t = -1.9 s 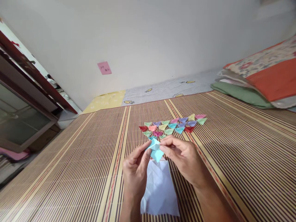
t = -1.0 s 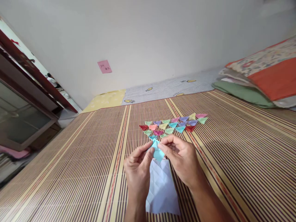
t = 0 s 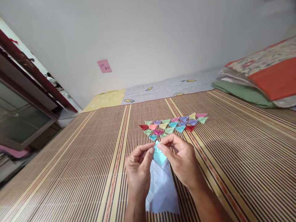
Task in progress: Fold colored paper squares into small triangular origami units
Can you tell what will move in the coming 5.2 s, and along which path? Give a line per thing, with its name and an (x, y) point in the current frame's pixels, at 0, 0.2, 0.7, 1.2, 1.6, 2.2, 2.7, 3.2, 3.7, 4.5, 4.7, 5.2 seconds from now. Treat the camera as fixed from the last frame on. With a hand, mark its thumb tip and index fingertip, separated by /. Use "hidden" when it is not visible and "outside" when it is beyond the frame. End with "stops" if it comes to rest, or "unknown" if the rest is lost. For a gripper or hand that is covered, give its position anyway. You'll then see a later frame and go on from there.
left hand: (155, 148)/(154, 145) (154, 148)/(151, 141) (157, 149)/(157, 154) (150, 146)/(150, 151) (151, 146)/(151, 151) (154, 147)/(155, 150) (149, 146)/(153, 155) (151, 146)/(155, 159) (157, 148)/(163, 153) (159, 148)/(162, 163) (159, 149)/(161, 162) (154, 149)/(153, 155)
right hand: (159, 143)/(161, 146) (159, 144)/(157, 140) (160, 143)/(160, 151) (158, 149)/(158, 154) (158, 147)/(160, 155) (158, 148)/(162, 157) (158, 149)/(158, 153) (159, 146)/(158, 150) (159, 146)/(158, 146) (162, 142)/(162, 148) (161, 143)/(162, 149) (155, 149)/(158, 156)

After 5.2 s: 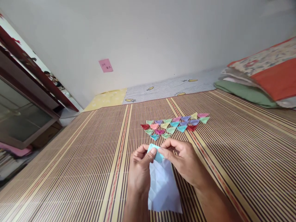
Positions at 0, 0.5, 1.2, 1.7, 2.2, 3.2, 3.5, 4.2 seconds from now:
left hand: (157, 148)/(155, 154) (156, 147)/(154, 150) (154, 146)/(152, 151) (153, 145)/(155, 152) (153, 145)/(156, 147) (153, 144)/(158, 154) (152, 144)/(160, 152) (159, 147)/(159, 150)
right hand: (158, 148)/(161, 156) (162, 144)/(163, 153) (162, 145)/(162, 149) (166, 144)/(162, 147) (162, 142)/(161, 146) (161, 142)/(161, 147) (162, 143)/(162, 149) (161, 145)/(162, 152)

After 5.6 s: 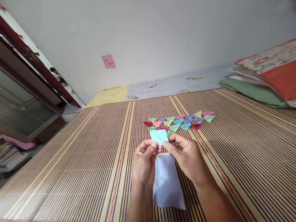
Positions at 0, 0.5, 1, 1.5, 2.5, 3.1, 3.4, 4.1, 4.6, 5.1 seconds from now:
light turquoise origami paper: (159, 137) (160, 141) (160, 139) (159, 140) (160, 144) (159, 148) (160, 151) (161, 153) (160, 149) (159, 147)
left hand: (160, 142)/(156, 143) (159, 142)/(159, 140) (155, 142)/(157, 141) (153, 141)/(151, 140) (155, 142)/(153, 141) (155, 141)/(151, 143) (157, 143)/(154, 143) (154, 154)/(155, 147) (153, 147)/(159, 153) (154, 147)/(153, 148)
right hand: (162, 143)/(162, 146) (168, 139)/(164, 142) (172, 141)/(162, 139) (167, 139)/(164, 136) (166, 140)/(162, 138) (167, 141)/(161, 144) (167, 142)/(157, 144) (169, 143)/(158, 145) (165, 151)/(157, 148) (161, 149)/(157, 146)

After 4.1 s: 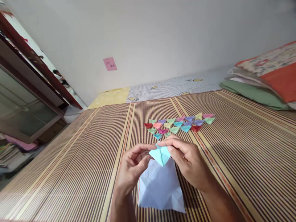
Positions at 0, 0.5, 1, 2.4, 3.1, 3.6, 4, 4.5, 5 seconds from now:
light turquoise origami paper: (161, 155) (160, 151) (159, 149) (155, 146) (155, 144) (156, 145) (157, 146) (159, 148) (160, 149)
left hand: (154, 156)/(155, 149) (153, 149)/(158, 155) (154, 148)/(153, 150) (150, 145)/(150, 141) (152, 145)/(150, 142) (154, 146)/(152, 142) (154, 146)/(155, 143) (157, 147)/(158, 145) (158, 147)/(159, 147)
right hand: (168, 145)/(158, 147) (164, 153)/(157, 150) (161, 151)/(157, 148) (158, 152)/(159, 148) (160, 146)/(161, 147) (161, 145)/(159, 146) (163, 144)/(160, 148) (164, 145)/(164, 149) (164, 144)/(164, 148)

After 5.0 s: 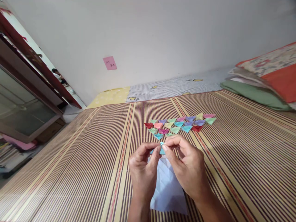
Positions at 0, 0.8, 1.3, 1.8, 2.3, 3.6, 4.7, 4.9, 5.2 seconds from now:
light turquoise origami paper: (162, 150) (166, 150) (165, 158) (156, 149) (155, 148) (166, 149) (155, 144) stops
left hand: (159, 147)/(161, 147) (174, 155)/(165, 150) (171, 154)/(167, 161) (154, 143)/(154, 154) (152, 142)/(151, 153) (163, 146)/(168, 156) (153, 141)/(154, 152) (155, 142)/(156, 149) (157, 143)/(158, 145)
right hand: (166, 145)/(166, 148) (168, 142)/(168, 147) (163, 147)/(165, 156) (157, 150)/(158, 160) (160, 147)/(163, 160) (166, 141)/(167, 150) (162, 146)/(161, 148) (164, 144)/(161, 143) (164, 143)/(161, 147)

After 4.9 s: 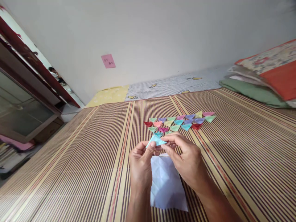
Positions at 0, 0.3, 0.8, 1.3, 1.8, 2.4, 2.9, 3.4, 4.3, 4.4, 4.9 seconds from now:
light turquoise origami paper: (156, 141) (156, 142) (158, 144) (158, 144) (156, 145) (156, 148) (162, 150) (167, 146) (158, 148) stops
left hand: (156, 141)/(157, 147) (157, 142)/(159, 144) (163, 145)/(163, 150) (161, 144)/(159, 154) (160, 145)/(157, 155) (166, 149)/(162, 156) (166, 146)/(165, 153) (163, 143)/(166, 153) (160, 143)/(159, 150) (158, 144)/(157, 150) (155, 141)/(154, 144)
right hand: (164, 142)/(161, 142) (165, 142)/(161, 145) (166, 143)/(167, 148) (161, 148)/(162, 152) (164, 144)/(166, 159) (161, 146)/(165, 157) (164, 141)/(165, 151) (169, 138)/(170, 147) (161, 148)/(163, 159) (160, 148)/(165, 161) (159, 147)/(157, 143)

